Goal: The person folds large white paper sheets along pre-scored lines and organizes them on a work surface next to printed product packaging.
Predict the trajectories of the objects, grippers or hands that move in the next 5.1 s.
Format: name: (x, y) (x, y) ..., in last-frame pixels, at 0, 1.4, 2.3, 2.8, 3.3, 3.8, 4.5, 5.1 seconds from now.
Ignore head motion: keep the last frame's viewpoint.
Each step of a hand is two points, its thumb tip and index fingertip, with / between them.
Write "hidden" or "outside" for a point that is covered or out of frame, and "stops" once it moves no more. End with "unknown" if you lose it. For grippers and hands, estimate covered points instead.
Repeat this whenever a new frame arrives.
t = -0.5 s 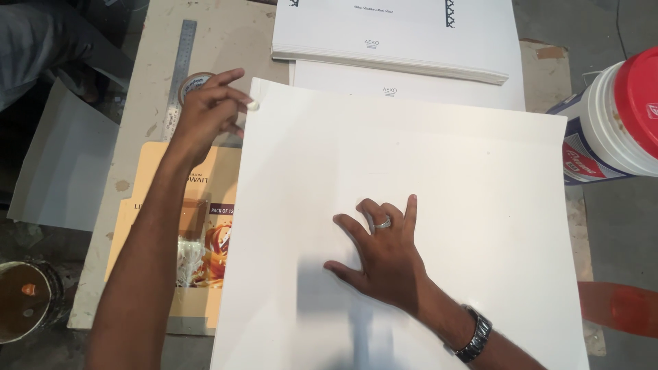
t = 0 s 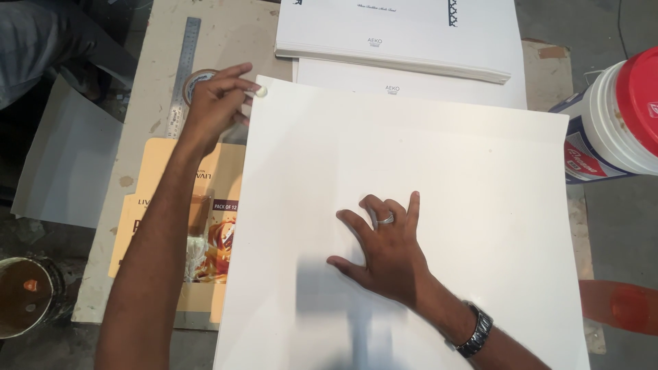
left hand: (242, 97)/(258, 90) outside (210, 356)/(229, 351) (208, 228)/(233, 199) (244, 95)/(264, 72) (227, 170)/(256, 170) outside (196, 363)/(225, 369)

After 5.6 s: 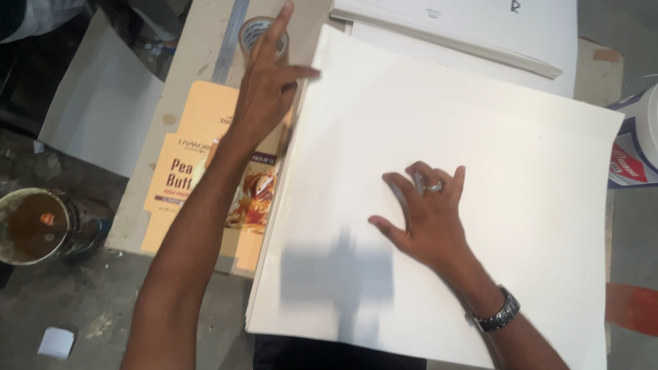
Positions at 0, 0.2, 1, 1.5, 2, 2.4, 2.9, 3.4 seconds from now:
large white paper sheet: (447, 203) (447, 203) (447, 203) (447, 203) (445, 183) (433, 210) (442, 210) (549, 9)
left hand: (293, 80)/(316, 80) (297, 43)/(323, 36) (339, 323)/(346, 244) (346, 351)/(367, 266) outside/(378, 354) (393, 369)/(400, 357) outside/(389, 350) (376, 348)/(367, 321)
right hand: (372, 220)/(389, 178) (372, 220)/(389, 177) (376, 215)/(392, 176) (393, 356)/(394, 285) (462, 308)/(444, 262) (415, 340)/(404, 295) (439, 328)/(412, 286) (493, 84)/(464, 47)

